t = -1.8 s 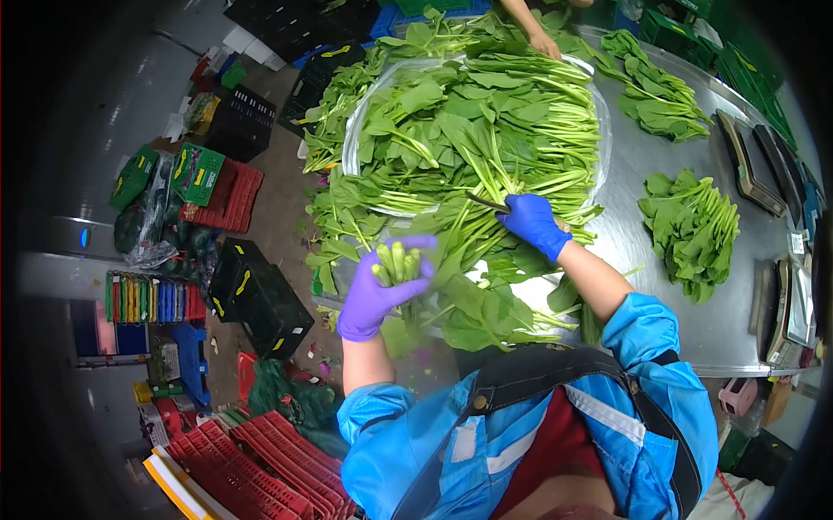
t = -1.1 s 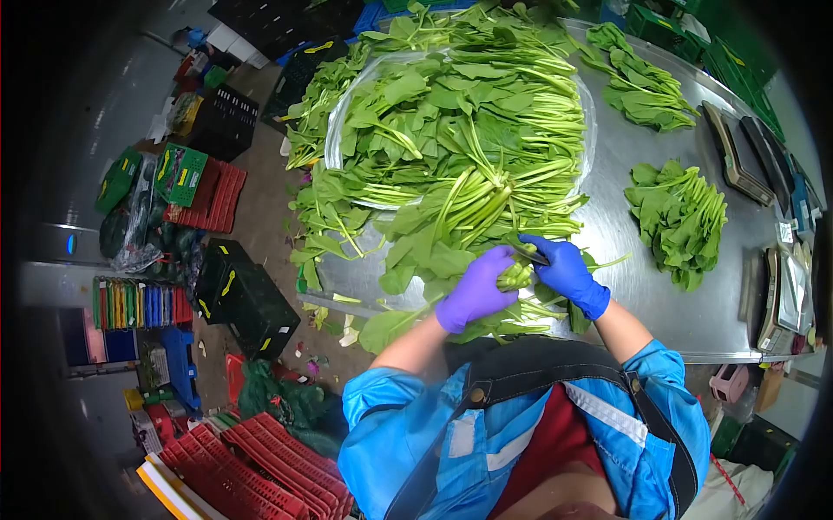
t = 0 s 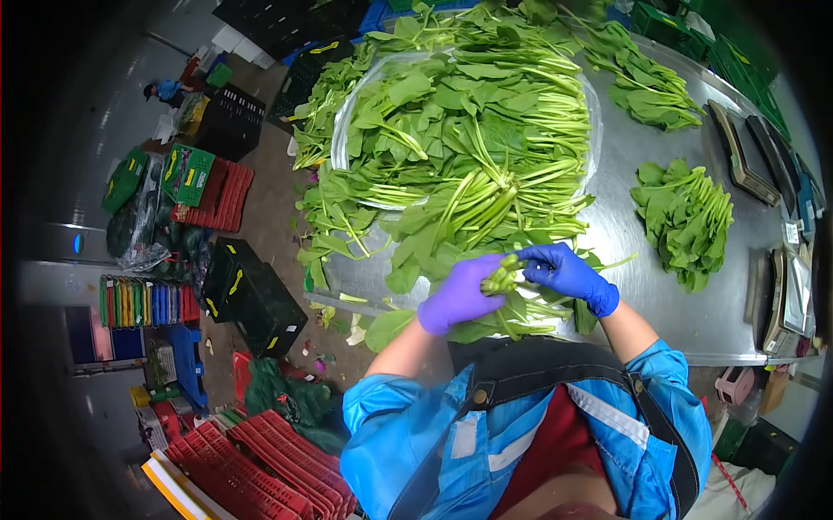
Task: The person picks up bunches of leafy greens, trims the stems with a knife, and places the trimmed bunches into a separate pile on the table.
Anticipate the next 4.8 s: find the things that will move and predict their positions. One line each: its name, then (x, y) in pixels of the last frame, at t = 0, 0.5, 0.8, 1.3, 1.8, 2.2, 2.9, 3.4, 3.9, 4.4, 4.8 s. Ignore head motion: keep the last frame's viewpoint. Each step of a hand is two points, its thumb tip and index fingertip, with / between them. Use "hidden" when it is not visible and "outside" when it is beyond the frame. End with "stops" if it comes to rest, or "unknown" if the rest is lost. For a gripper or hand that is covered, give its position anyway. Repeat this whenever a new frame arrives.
curved knife with wooden handle: (534, 265) (516, 200) (552, 225) (557, 245) (621, 224) (596, 196) hidden hidden hidden (576, 239) (573, 252)
bunch of leafy greens: (497, 286) (445, 271) (501, 287) (500, 286) (491, 285) (545, 257) (670, 200) (710, 225) (710, 235) (710, 235) hidden
left hand: (500, 294)/(508, 270) (460, 284)/(462, 244) (502, 297)/(514, 253) (513, 299)/(523, 264) (501, 286)/(508, 256) (541, 220)/(544, 201) (531, 187)/(541, 181) (499, 236)/(505, 227) (483, 221)/(476, 194) (502, 249)/(500, 238) (520, 322)/(535, 290)
right hand: (527, 269)/(512, 255) (508, 210)/(515, 199) (526, 240)/(533, 242) (554, 252)/(544, 233) (583, 223)/(577, 228) (570, 190)/(560, 181) (661, 201)/(658, 195) (717, 207)/(735, 210) (603, 230)/(603, 211) (563, 244)/(560, 229) (559, 255)/(557, 241)

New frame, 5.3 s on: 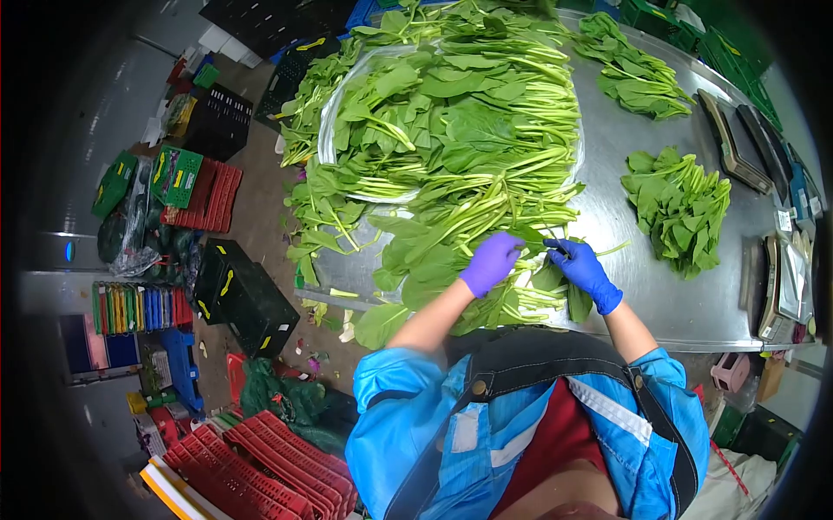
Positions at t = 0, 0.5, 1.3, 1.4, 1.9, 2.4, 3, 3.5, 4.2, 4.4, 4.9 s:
curved knife with wooden handle: (565, 247) (560, 254) (548, 260) (547, 257) (568, 253) (574, 246) (552, 257) (553, 270) (568, 251) (547, 241) (564, 255)
bunch of leafy greens: hidden (493, 275) (492, 275) (492, 277) (499, 291) (460, 235) (499, 270) (503, 274) (475, 254) (492, 263) (482, 277)
left hand: (517, 260)/(521, 245) (514, 271)/(521, 252) (519, 271)/(519, 260) (520, 271)/(517, 256) (510, 281)/(513, 248) (485, 217)/(482, 199) (532, 273)/(524, 255) (531, 284)/(525, 264) (483, 236)/(479, 230) (513, 251)/(505, 233) (512, 255)/(499, 247)
right hand: (550, 255)/(548, 242) (549, 260)/(546, 249) (540, 268)/(540, 243) (536, 267)/(537, 247) (542, 266)/(537, 257) (555, 248)/(546, 236) (543, 264)/(537, 250) (534, 275)/(528, 258) (557, 255)/(557, 234) (541, 249)/(534, 228) (550, 263)/(542, 253)

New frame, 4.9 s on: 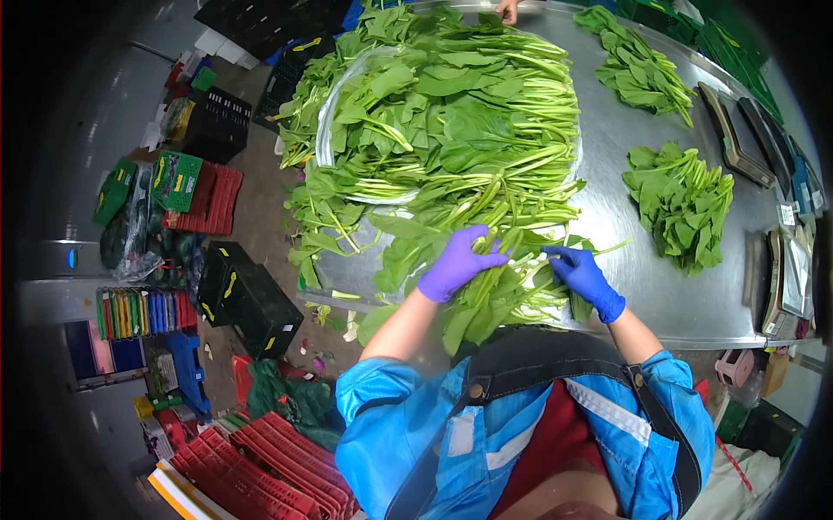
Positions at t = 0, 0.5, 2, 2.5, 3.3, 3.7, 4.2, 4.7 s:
curved knife with wooden handle: (565, 255) (571, 249) (576, 245) (568, 246) (576, 243) (583, 254) (579, 244) (583, 230)
bunch of leafy greens: (482, 279) (500, 288) (490, 281) (499, 278) (512, 287) (440, 246) (497, 263) (490, 236)
left hand: (511, 257)/(499, 249) (527, 269)/(516, 254) (514, 274)/(510, 260) (532, 266)/(534, 237) (545, 285)/(550, 260) (483, 224)/(479, 211) (505, 252)/(507, 238) (496, 218)/(503, 207)
right hand: (551, 264)/(543, 253) (542, 254)/(539, 258) (545, 251)/(535, 239) (557, 254)/(546, 249) (546, 252)/(545, 245) (569, 226)/(546, 239) (563, 235)/(547, 241) (561, 229)/(555, 229)

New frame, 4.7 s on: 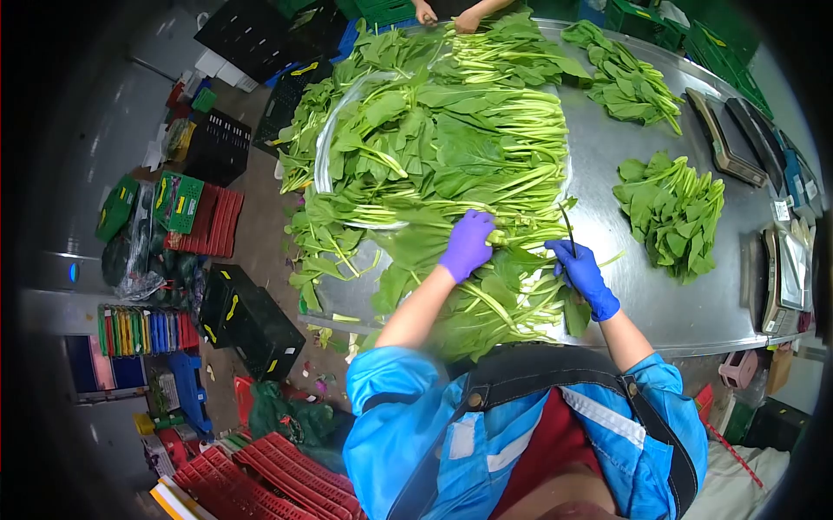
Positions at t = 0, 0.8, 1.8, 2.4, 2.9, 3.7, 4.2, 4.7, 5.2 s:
curved knife with wooden handle: (573, 247) (541, 260) (558, 224) (731, 218) hidden hidden hidden hidden (618, 265)
bunch of leafy greens: (484, 257) (502, 281) (518, 237) (702, 224) (708, 235) (707, 249) stops
heap of loose leaves and stalks: (495, 312) (495, 312) (495, 312) (495, 312) (495, 312) (445, 312) (297, 292) hidden hidden
left hand: (488, 240)/(495, 229) (510, 277)/(513, 267) (499, 176)/(505, 168) (486, 214)/(498, 206) (508, 242)/(518, 234) (526, 325)/(539, 302) (346, 287)/(347, 266) (291, 184)/(289, 175) (489, 158)/(500, 93)
right hand: (552, 248)/(546, 248) (528, 264)/(522, 247) (538, 230)/(535, 190) (706, 210)/(702, 208) (719, 223)/(726, 226) (718, 234)/(718, 229) (630, 212)/(631, 199) (551, 229)/(551, 222) (603, 262)/(599, 253)

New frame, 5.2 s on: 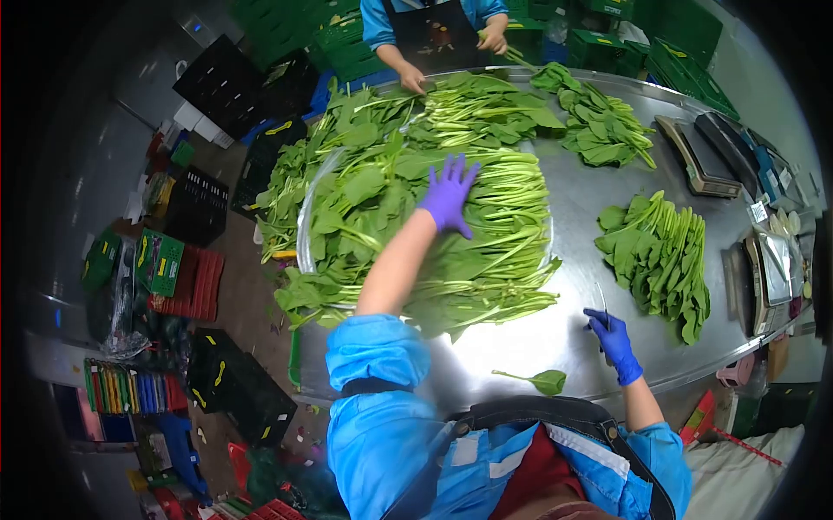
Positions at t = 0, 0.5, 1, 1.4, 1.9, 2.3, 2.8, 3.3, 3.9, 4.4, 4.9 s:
curved knife with wooden handle: (607, 321) (603, 314) (600, 311) (579, 342) (587, 303) (611, 339) (597, 368) (597, 373) (576, 388) (584, 359) (586, 342)
large armful of leafy greens: (479, 214) (481, 208) (497, 271) (507, 329) (504, 304) (535, 339) stops
small bunch of leafy greens: hidden hidden hidden hidden hidden hidden (554, 373) (540, 387) (540, 386) (526, 380) (520, 381)
left hand: (472, 233)/(480, 163) (457, 205)/(459, 161) (474, 308)/(482, 277) (503, 371)/(495, 337) (501, 353)/(500, 317) (550, 388)/(553, 372) (572, 375)/(573, 366) (556, 381)/(559, 374) (557, 394)/(558, 385) (553, 386)/(548, 381) (540, 388)/(538, 375)
right hand: (592, 321)/(587, 312) (592, 314)/(585, 307) (585, 311)/(576, 305) (576, 326)/(564, 328) (582, 292)/(581, 285) (600, 332)/(596, 322) (591, 372)/(588, 353) (576, 380)/(571, 366) (568, 393)/(568, 386) (566, 366)/(558, 360) (577, 355)/(582, 342)

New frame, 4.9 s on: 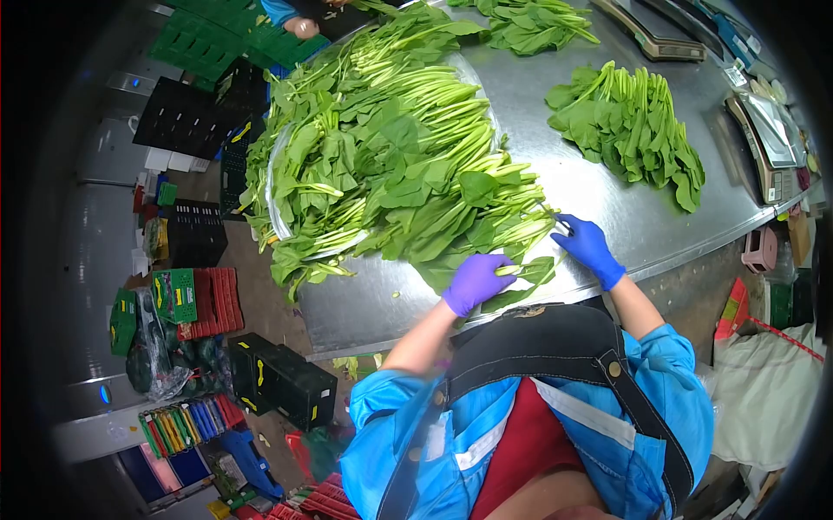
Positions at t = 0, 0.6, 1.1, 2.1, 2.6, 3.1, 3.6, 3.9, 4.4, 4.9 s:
curved knife with wooden handle: (561, 224) (556, 247) (547, 249) (563, 223) (547, 246) (564, 241) (577, 234) (562, 248) (552, 208) (579, 231)
small bunch of leafy greens: (492, 277) (478, 265) (473, 279) (489, 257) (492, 261) (498, 262) (510, 266) (448, 247) (421, 265) (514, 263)
left hand: (514, 279)/(510, 267) (518, 255)/(512, 236) (504, 272)/(502, 257) (516, 256)/(512, 239) (528, 263)/(528, 247) (521, 264)/(512, 246) (541, 273)/(538, 240) (373, 215)/(392, 182) (419, 230)/(413, 205) (539, 272)/(540, 250)
right hand: (554, 239)/(558, 225) (549, 251)/(544, 230) (533, 267)/(524, 244) (562, 229)/(560, 222) (554, 253)/(543, 234) (541, 252)/(535, 241) (547, 243)/(549, 243) (548, 253)/(545, 246) (552, 226)/(553, 209) (553, 242)/(553, 235)

